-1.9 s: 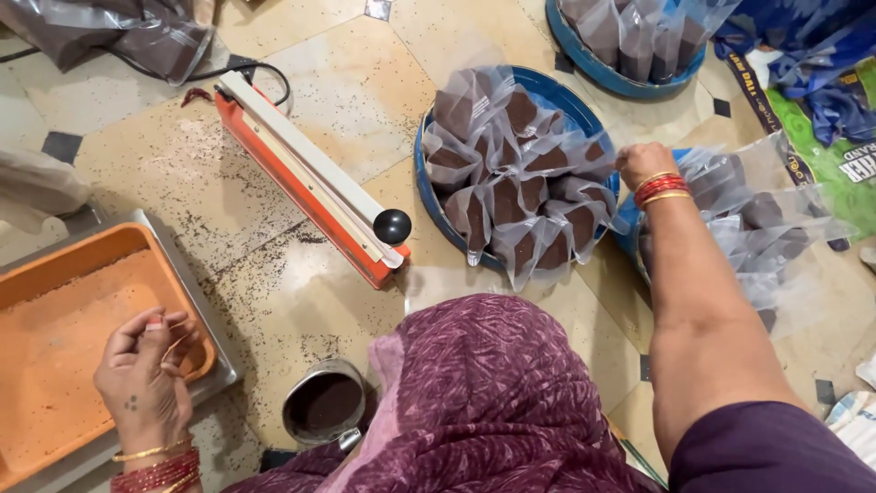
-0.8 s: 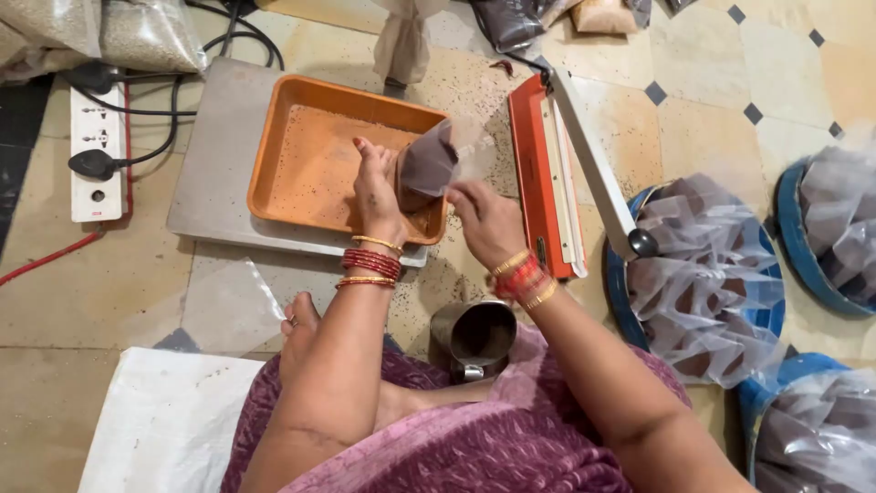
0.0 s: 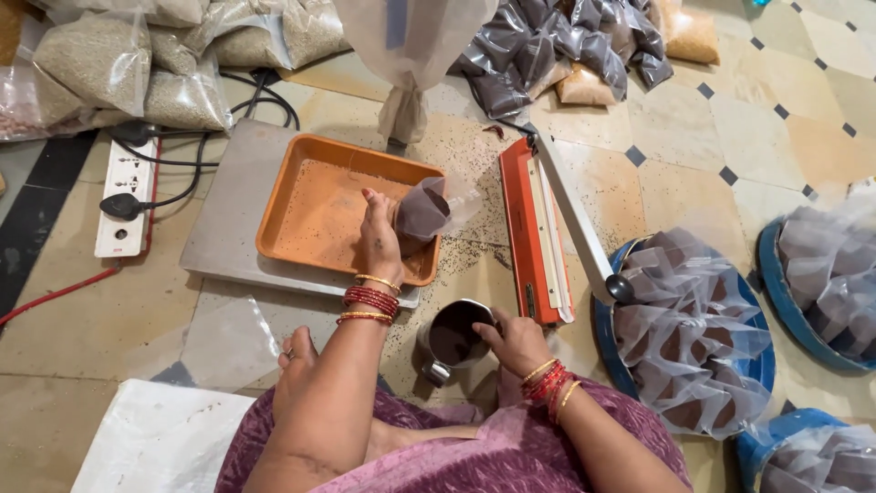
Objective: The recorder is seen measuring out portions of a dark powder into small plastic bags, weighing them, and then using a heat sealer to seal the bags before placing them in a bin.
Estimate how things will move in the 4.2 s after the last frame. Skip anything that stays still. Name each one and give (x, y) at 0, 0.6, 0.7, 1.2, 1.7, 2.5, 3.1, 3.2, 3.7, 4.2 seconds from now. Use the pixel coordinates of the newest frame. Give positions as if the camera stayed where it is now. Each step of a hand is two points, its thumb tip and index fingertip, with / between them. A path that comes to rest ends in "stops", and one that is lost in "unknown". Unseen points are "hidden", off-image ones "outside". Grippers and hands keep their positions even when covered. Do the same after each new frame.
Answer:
small plastic bag of dark powder: (423, 215) (413, 213) (413, 219) (420, 210) (431, 211) (422, 207) (517, 254) (521, 268) (523, 275) (493, 283)
left hand: (363, 192)/(373, 193) (368, 194)/(391, 195) (370, 194)/(398, 195) (367, 189)/(390, 190) (389, 190)/(391, 191) (422, 217)/(421, 218) (506, 231)/(516, 227) (515, 241)/(522, 239) (525, 255)/(530, 257) (476, 265)/(482, 264)
right hand: (480, 326)/(489, 314) (434, 197)/(432, 198) (415, 203)/(417, 207) (454, 178)/(448, 186) (465, 311)/(459, 314) (513, 322)/(501, 323) (542, 273)/(526, 252) (551, 269)/(535, 246) (540, 277)/(535, 262) (522, 282)/(515, 285)

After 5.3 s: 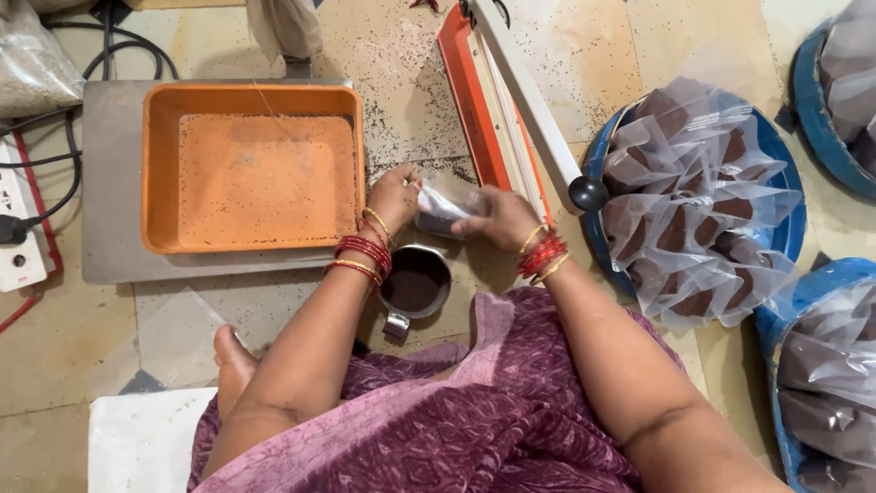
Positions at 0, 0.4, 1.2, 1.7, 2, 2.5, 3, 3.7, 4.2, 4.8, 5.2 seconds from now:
small plastic bag of dark powder: (445, 208) (465, 191) (474, 175) (474, 171) (478, 164) (479, 154) (473, 164) (455, 250) hidden hidden hidden
orange and white heat sealer: (498, 112) (498, 112) (498, 112) (482, 129) stops
left hand: (418, 184)/(418, 192) (428, 169)/(422, 162) (447, 157)/(455, 165) (452, 150)/(456, 157) (459, 145)/(461, 152) (482, 147)/(475, 145) (479, 168)/(463, 155) (444, 276)/(441, 248) (332, 389)/(308, 394) (318, 432)/(281, 448) (330, 393)/(319, 375)
right hand: (463, 215)/(474, 211) (495, 182)/(503, 187) (529, 169)/(527, 178) (514, 184)/(533, 155) (519, 172)/(544, 157) (533, 164)/(549, 159) (542, 169)/(548, 169) (476, 277)/(474, 269) outside (636, 195)/(625, 187) (757, 275)/(740, 254)

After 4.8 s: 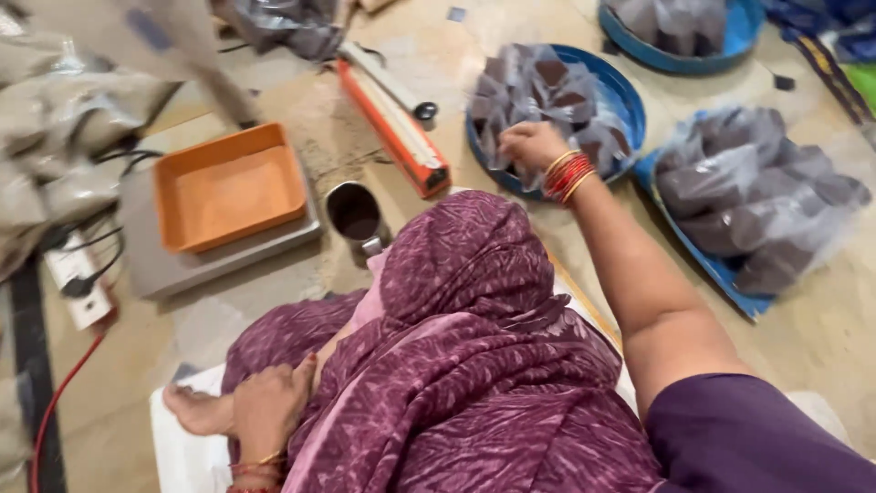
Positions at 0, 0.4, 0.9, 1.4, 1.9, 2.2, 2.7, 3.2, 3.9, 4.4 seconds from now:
small plastic bag of dark powder: hidden (613, 169) (630, 160) (472, 113) (282, 198) (288, 193) (293, 189) (285, 191) (283, 189) (273, 189)
steel mug of dark powder: (355, 216) (355, 216) (355, 216) (355, 216) (355, 216) (388, 247) (354, 133) (342, 110) stops
left hand: (314, 363)/(289, 390) (324, 345)/(315, 337) (339, 223)/(336, 218) (265, 205)/(267, 204) (249, 196)/(269, 208) (249, 196)/(268, 204) (248, 193)/(266, 200) (240, 185)/(259, 184) (236, 191)/(261, 194) (224, 189)/(243, 193)
right hand: (507, 139)/(503, 140) (653, 187)/(635, 177) (658, 151)/(656, 153) (484, 49)/(494, 67) (301, 192)/(309, 188) (396, 229)/(403, 204) (364, 125)/(364, 112) (285, 191)/(288, 193) (326, 150)/(323, 154) (340, 91)/(337, 99)

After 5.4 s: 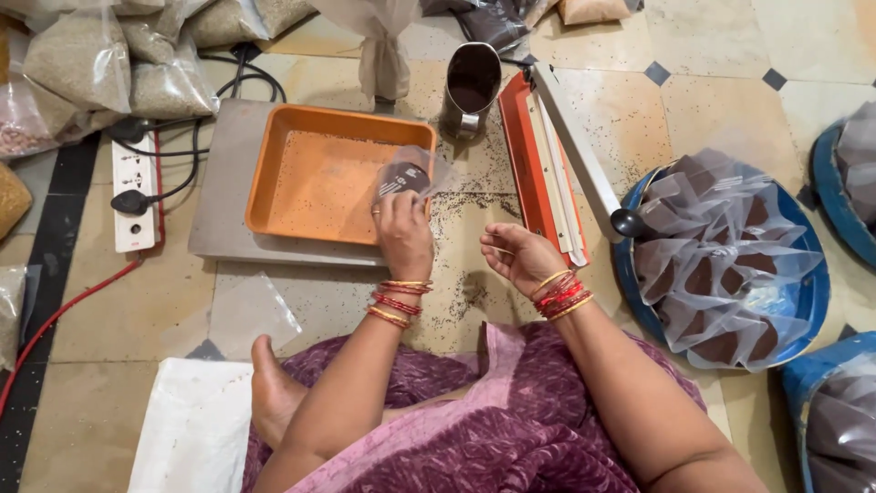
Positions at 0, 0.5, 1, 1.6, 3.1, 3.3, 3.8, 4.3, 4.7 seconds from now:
small plastic bag of dark powder: (405, 182) (398, 174) (517, 254) (527, 252) (510, 258) (507, 259) (489, 268) (487, 289) (485, 280)
left hand: (424, 201)/(416, 199) (397, 184)/(393, 188) (518, 225)/(505, 229) (518, 244)/(518, 245) (503, 239)/(503, 242) (480, 233)/(477, 245) (465, 239)/(464, 246) (465, 242)/(463, 258) (464, 238)/(458, 244)
right hand: (501, 225)/(493, 231) (502, 220)/(494, 226) (540, 230)/(509, 212) (570, 221)/(535, 204) (549, 243)/(533, 243) (542, 257)/(545, 262) (532, 266)/(533, 272) (521, 294)/(527, 284) (510, 269)/(515, 273)

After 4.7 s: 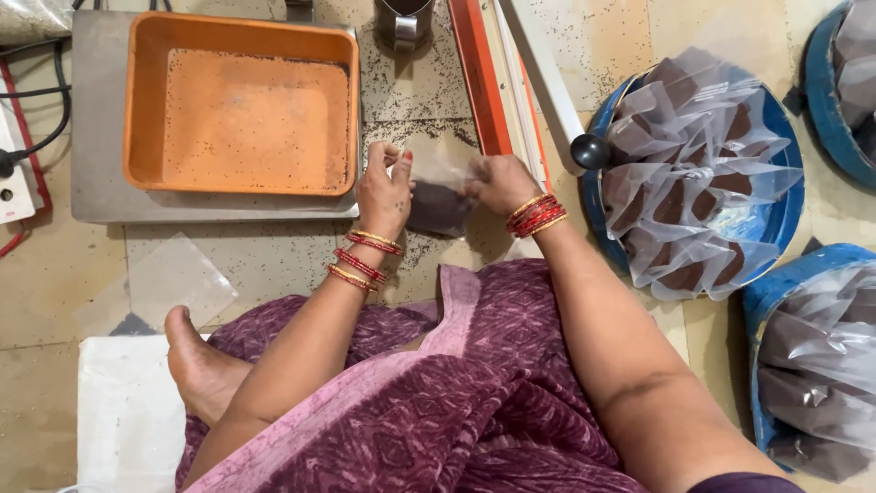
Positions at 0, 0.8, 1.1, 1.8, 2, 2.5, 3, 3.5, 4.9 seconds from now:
small plastic bag of dark powder: (438, 201) (489, 134) (485, 121) (487, 116) (498, 106) (482, 115) (478, 106) (442, 151) hidden
orange and white heat sealer: (506, 79) (506, 79) (506, 79) (495, 70) (498, 69) (492, 61) stops
left hand: (409, 155)/(405, 162) (475, 131)/(475, 139) (478, 122)/(463, 116) (491, 120)/(462, 105) (496, 118)/(472, 98) (479, 127)/(468, 119) (472, 122)/(455, 102) (438, 183)/(435, 146) (401, 193)/(404, 186)
right hand: (465, 187)/(472, 190) (538, 127)/(550, 137) (606, 85)/(596, 87) (548, 105)/(557, 105) (556, 106)/(558, 109) (553, 97)/(556, 103) (589, 53)/(603, 33) (479, 164)/(488, 189) (767, 193)/(760, 170)

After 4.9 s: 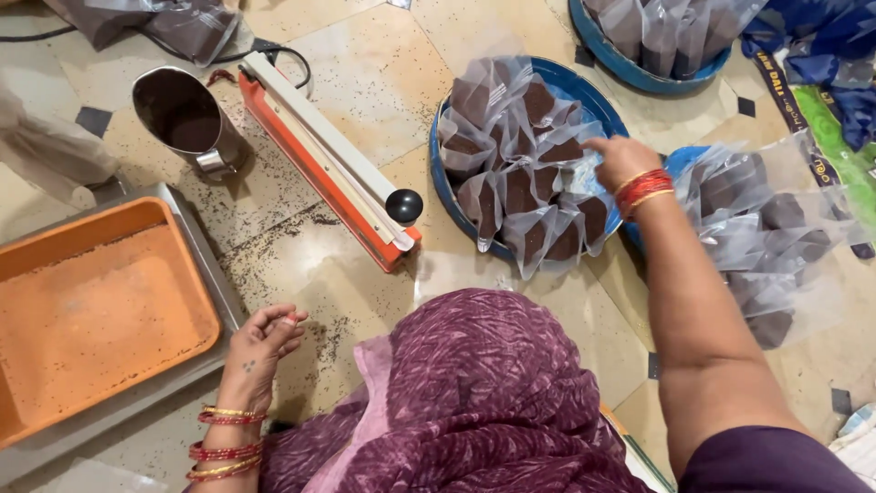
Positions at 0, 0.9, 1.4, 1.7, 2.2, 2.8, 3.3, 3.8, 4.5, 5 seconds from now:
small plastic bag of dark powder: (563, 147) (556, 135) (591, 114) (617, 98) (176, 255) (158, 257) (166, 261) (158, 268) (155, 279) (146, 272)
left hand: (292, 318)/(295, 308) (288, 323)/(293, 314) (289, 317)/(295, 309) (279, 303)/(280, 295) (111, 312)/(114, 297) (87, 312)/(111, 281) (77, 306)/(105, 275) (75, 298)/(112, 267) (29, 319)/(78, 276) (102, 312)/(113, 297)
right hand: (601, 162)/(586, 146) (567, 131)/(567, 125) (622, 95)/(628, 94) (643, 76)/(664, 69) (220, 215)/(230, 229) (227, 323)/(226, 309) (239, 301)/(236, 296) (177, 265)/(171, 249) (163, 247)/(172, 244) (292, 293)/(299, 289)

